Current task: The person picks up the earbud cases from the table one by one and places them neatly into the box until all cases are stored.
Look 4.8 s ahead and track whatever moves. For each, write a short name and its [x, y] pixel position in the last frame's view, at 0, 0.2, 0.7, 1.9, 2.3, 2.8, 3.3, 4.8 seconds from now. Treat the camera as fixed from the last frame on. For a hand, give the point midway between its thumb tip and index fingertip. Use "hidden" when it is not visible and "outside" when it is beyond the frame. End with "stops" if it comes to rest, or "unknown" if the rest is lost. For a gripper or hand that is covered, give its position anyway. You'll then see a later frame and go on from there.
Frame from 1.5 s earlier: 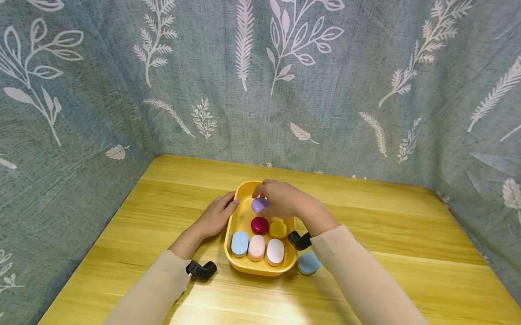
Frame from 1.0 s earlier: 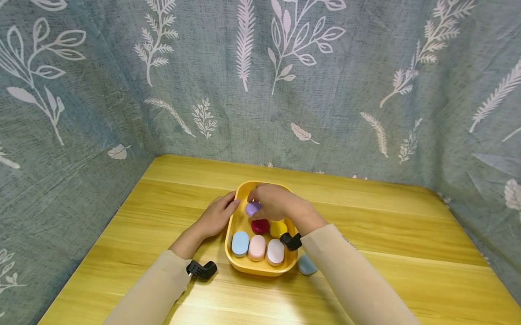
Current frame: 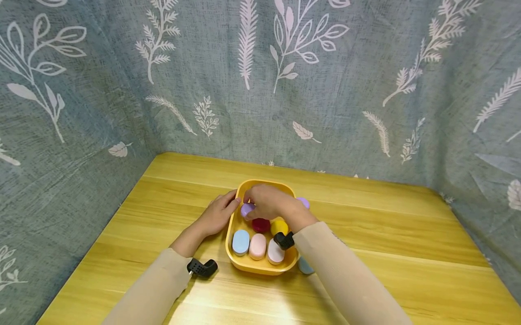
right hand: [253, 211] [252, 213] [249, 215] [251, 212] [255, 209] [263, 209] [272, 205] [312, 232]

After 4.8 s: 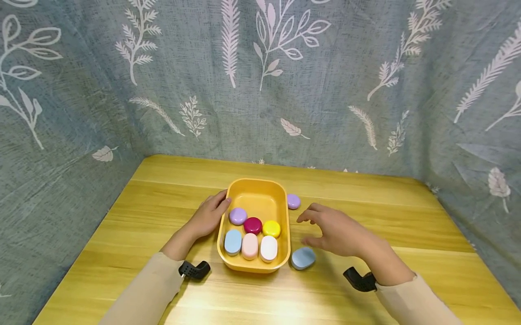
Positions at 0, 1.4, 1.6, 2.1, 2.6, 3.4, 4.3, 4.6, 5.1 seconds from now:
oval light blue earbud case: [304, 258] [304, 258] [302, 257] [303, 255] [307, 246] [309, 232] [302, 210] [297, 204] [289, 198]
right hand: [304, 229] [301, 257] [301, 257] [302, 255] [306, 246] [308, 233] [302, 209] [297, 205] [290, 199]

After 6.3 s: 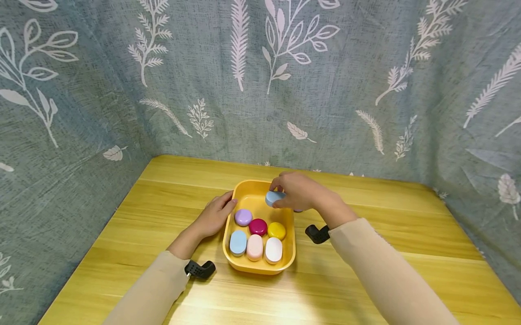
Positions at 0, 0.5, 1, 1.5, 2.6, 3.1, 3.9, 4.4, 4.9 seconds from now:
oval light blue earbud case: [276, 199] [271, 203] [270, 207] [270, 210] stops
right hand: [277, 199] [273, 202] [272, 205] [272, 208] [272, 211] [273, 210] [275, 206] [280, 200] [287, 195]

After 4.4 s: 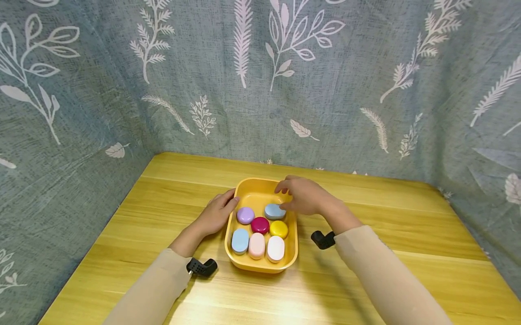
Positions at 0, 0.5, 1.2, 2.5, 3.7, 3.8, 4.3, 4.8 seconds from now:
round purple earbud case: hidden [301, 203] [301, 203] [300, 200] [301, 195] [301, 194] [302, 191] [302, 187]
right hand: [282, 199] [289, 193] [300, 190] [299, 200] [300, 195] [300, 194] [301, 191] [301, 189]

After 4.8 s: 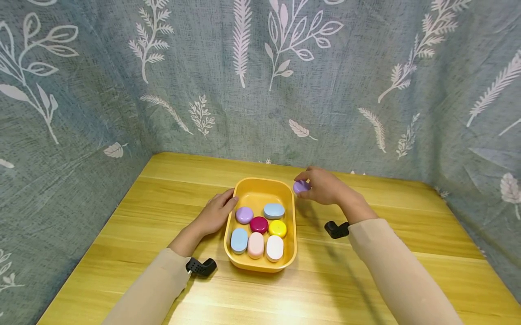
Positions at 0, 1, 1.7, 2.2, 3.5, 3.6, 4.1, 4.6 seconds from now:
round purple earbud case: [300, 187] [284, 186] [271, 187] [264, 189] [254, 198] [254, 199] stops
right hand: [300, 188] [283, 187] [271, 189] [265, 190] [257, 200] stops

